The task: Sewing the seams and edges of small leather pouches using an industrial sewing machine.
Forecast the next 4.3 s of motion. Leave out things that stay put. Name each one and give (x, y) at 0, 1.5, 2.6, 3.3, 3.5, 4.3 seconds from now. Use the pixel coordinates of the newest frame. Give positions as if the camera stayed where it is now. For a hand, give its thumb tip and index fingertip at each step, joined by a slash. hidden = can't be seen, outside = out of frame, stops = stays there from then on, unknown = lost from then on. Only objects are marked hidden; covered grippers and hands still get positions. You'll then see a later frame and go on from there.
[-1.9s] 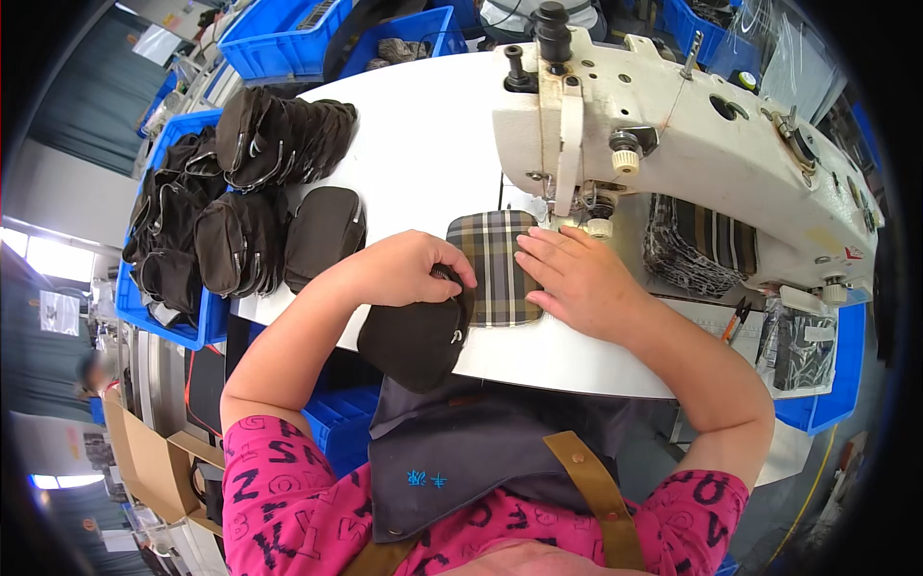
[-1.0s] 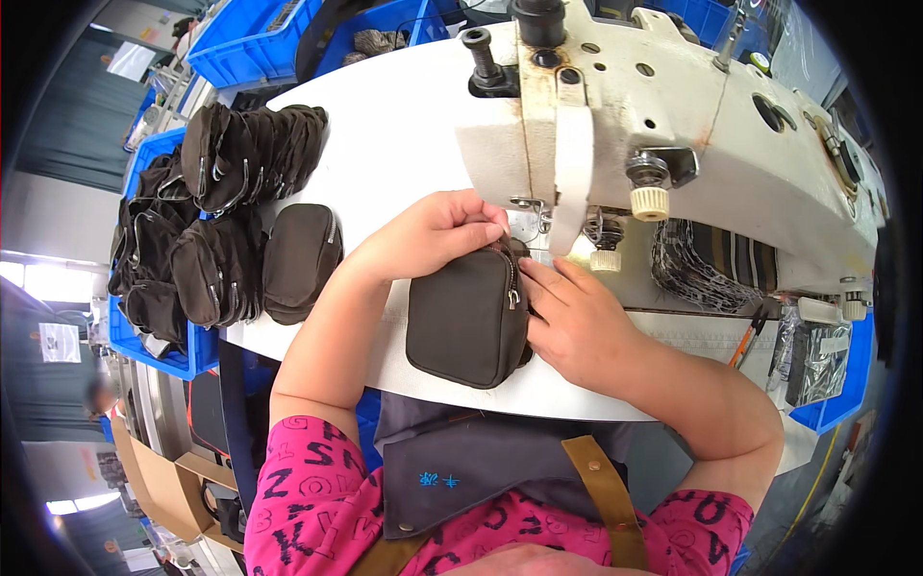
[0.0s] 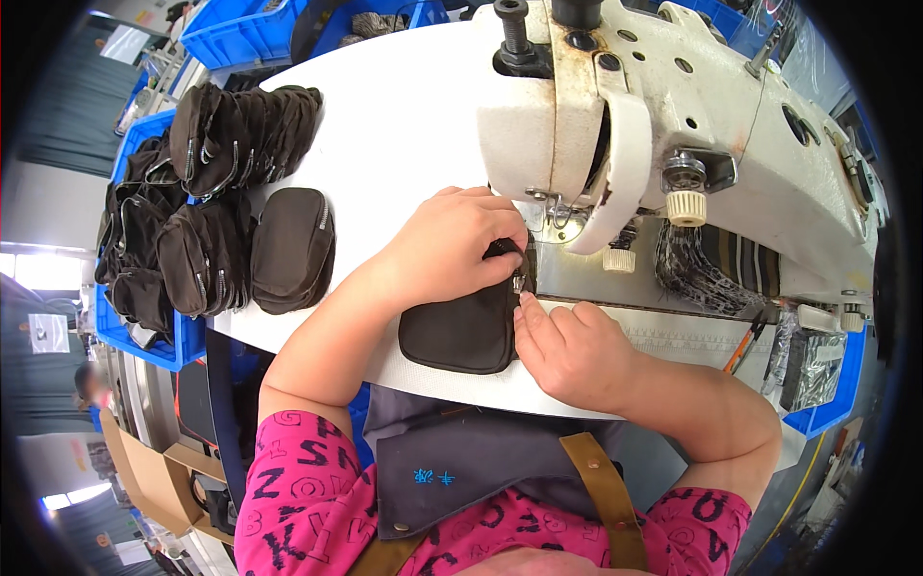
dark zippered pouch: (464, 305) (471, 294) (472, 296) (472, 287) (480, 257) (488, 223)
left hand: (512, 261)/(513, 249) (518, 239)/(515, 225) (525, 243)/(513, 215) (524, 231)/(519, 207) (531, 199)/(540, 170) (524, 299)/(539, 235)
right hand: (539, 333)/(534, 319) (542, 332)/(537, 313) (541, 343)/(538, 323) (548, 325)/(544, 306) (564, 296)/(551, 271) (560, 280)/(556, 247)

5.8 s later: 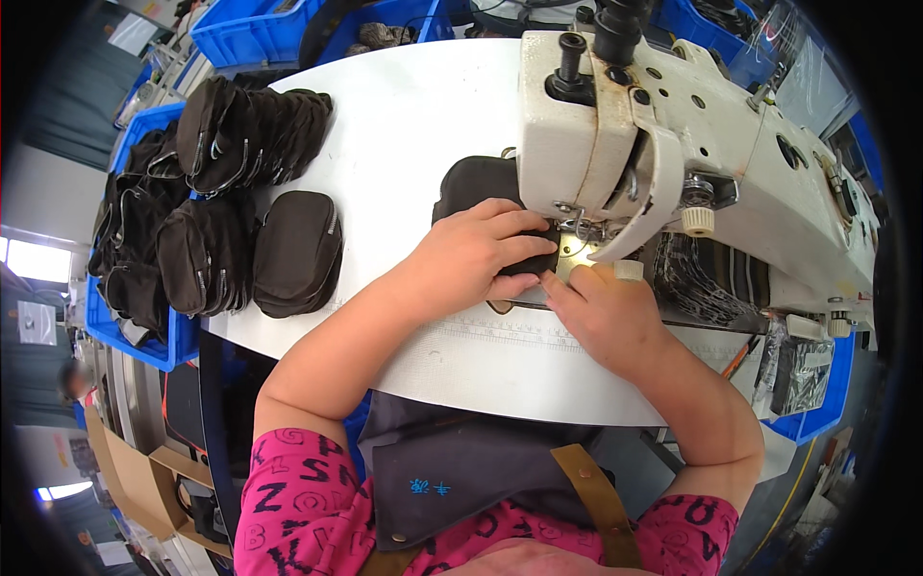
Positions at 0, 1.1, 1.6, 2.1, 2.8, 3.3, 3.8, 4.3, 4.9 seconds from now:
dark zippered pouch: (495, 213) (494, 202) (498, 188) (495, 195) (501, 187) (493, 192) stops
left hand: (528, 281)/(546, 248) (524, 256)/(517, 239) (538, 220)/(538, 208) (531, 248)/(542, 219) (531, 243)/(545, 222) (532, 242)/(543, 219) (526, 243)/(536, 231) (529, 250)/(542, 238) (532, 243)/(536, 232)
right hand: (563, 305)/(557, 280) (556, 292)/(555, 261) (572, 240)/(568, 236) (565, 242)/(572, 242) (561, 247)/(570, 248) (566, 245)/(564, 244) (567, 282)/(560, 263) (560, 301)/(543, 263) (563, 297)/(545, 259)

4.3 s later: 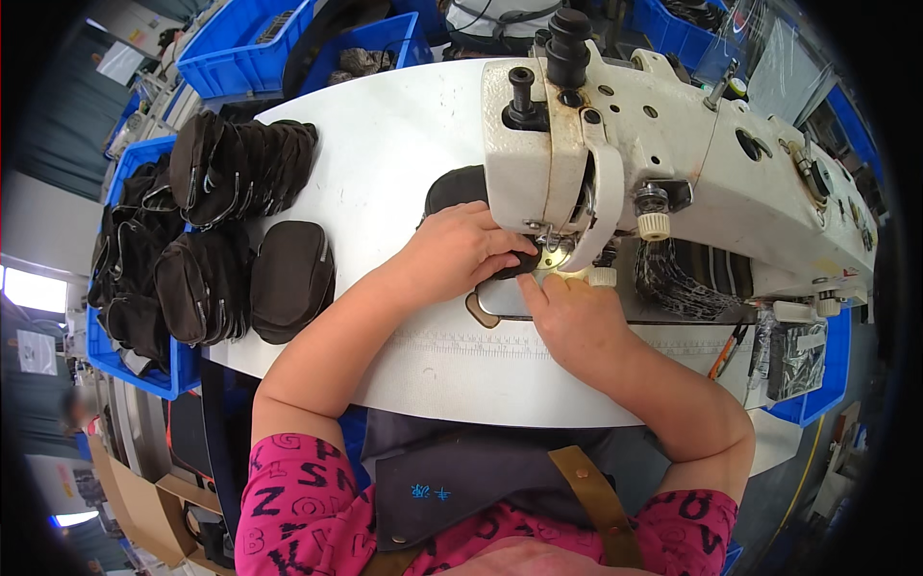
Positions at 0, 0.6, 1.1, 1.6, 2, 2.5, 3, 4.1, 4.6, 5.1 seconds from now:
dark zippered pouch: (477, 212) (476, 215) (471, 218) (468, 227) (469, 224) (467, 227) (467, 238) (466, 247) (461, 234) (463, 248)
left hand: (512, 265)/(525, 253) (515, 259)/(518, 247) (509, 257)/(519, 242) (509, 260)/(522, 244) (511, 255)/(520, 244) (516, 254)/(517, 243) (502, 298)/(517, 253) (495, 285)/(523, 265) (480, 263)/(515, 247) (497, 281)/(525, 265)
right hand: (547, 312)/(528, 276) (549, 307)/(529, 273) (551, 302)/(533, 266) (552, 303)/(534, 266) (552, 303)/(534, 266) (552, 299)/(534, 263) (555, 297)/(541, 261) (555, 318)/(545, 296) (555, 319)/(529, 278) (554, 313)/(532, 278)

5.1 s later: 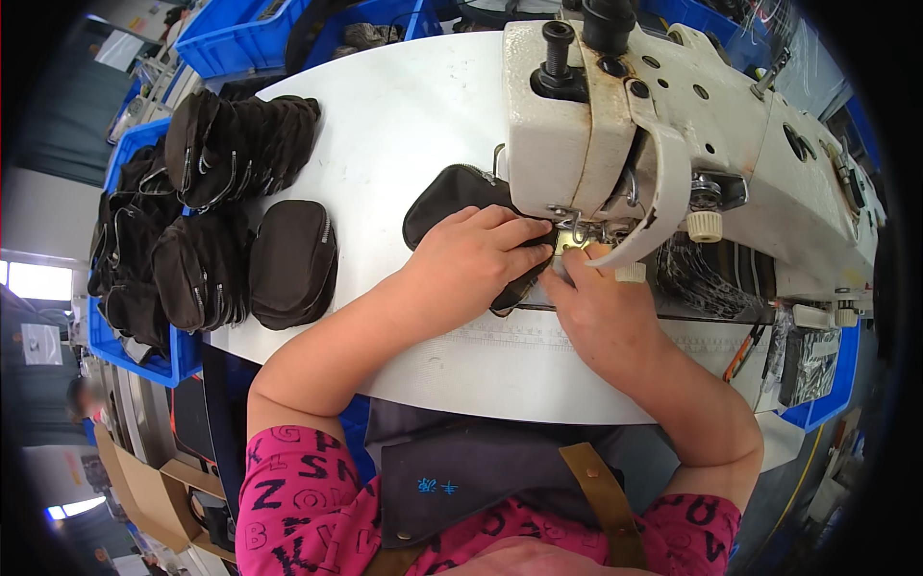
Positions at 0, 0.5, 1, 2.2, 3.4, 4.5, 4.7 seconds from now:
dark zippered pouch: (476, 229) (478, 236) (479, 235) (481, 227) (491, 209) stops
left hand: (512, 266)/(541, 250) (512, 282)/(547, 250) (520, 285)/(546, 245) (527, 275)/(544, 241) (529, 246)/(537, 217) (532, 243)/(539, 231) (529, 254)/(537, 244)
right hand: (570, 302)/(549, 264) (580, 295)/(561, 280) (571, 302)/(554, 276) (578, 309)/(554, 271) (563, 247)/(562, 234) (564, 272)/(559, 256) (567, 301)/(549, 270)

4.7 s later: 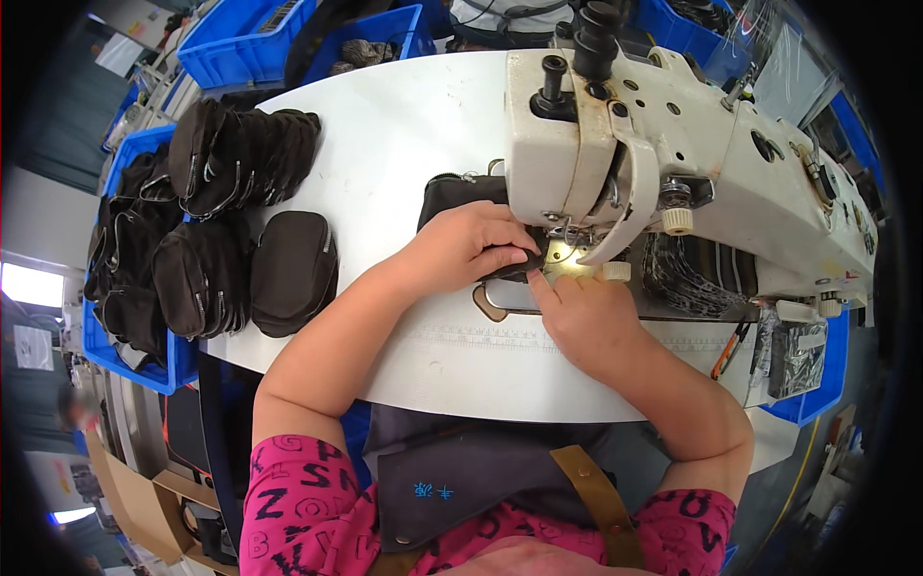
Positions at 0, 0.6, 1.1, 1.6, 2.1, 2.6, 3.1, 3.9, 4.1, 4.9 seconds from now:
dark zippered pouch: (480, 220) (480, 225) (477, 223) (479, 220) (480, 216) (474, 215) (471, 218) (476, 227) (471, 231) (474, 242)
left hand: (522, 263)/(529, 253) (523, 270)/(531, 262) (527, 256)/(531, 245) (523, 253)/(531, 242) (515, 249)/(528, 239) (523, 245)/(529, 236) (525, 243)/(524, 234) (526, 252)/(524, 232) (516, 285)/(523, 243) (514, 291)/(537, 255)

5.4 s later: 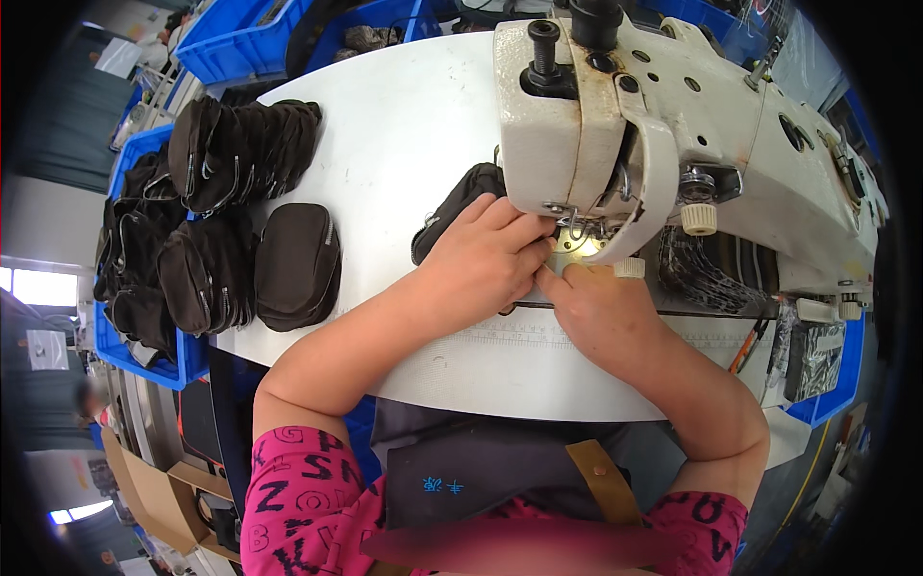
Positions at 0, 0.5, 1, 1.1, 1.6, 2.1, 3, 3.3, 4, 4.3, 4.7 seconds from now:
dark zippered pouch: (483, 229) (480, 236) (490, 240) (486, 235) (487, 235) (498, 249) (500, 229) (500, 219) (496, 216) (500, 220) (503, 220)
left hand: (526, 271)/(545, 242) (529, 279)/(545, 243) (529, 294)/(542, 243) (520, 290)/(538, 246) (516, 292)/(537, 258) (520, 300)/(545, 268) (529, 283)/(541, 240) (513, 282)/(541, 239) (508, 266)/(514, 260) (509, 271)/(507, 262) (510, 266)/(518, 248)
right hand: (569, 303)/(544, 269) (575, 302)/(554, 279) (587, 289)/(570, 270) (587, 290)/(561, 258) (576, 313)/(551, 281) (585, 331)/(553, 293) (583, 306)/(556, 274) (583, 300)/(559, 267) (575, 303)/(547, 274) stops

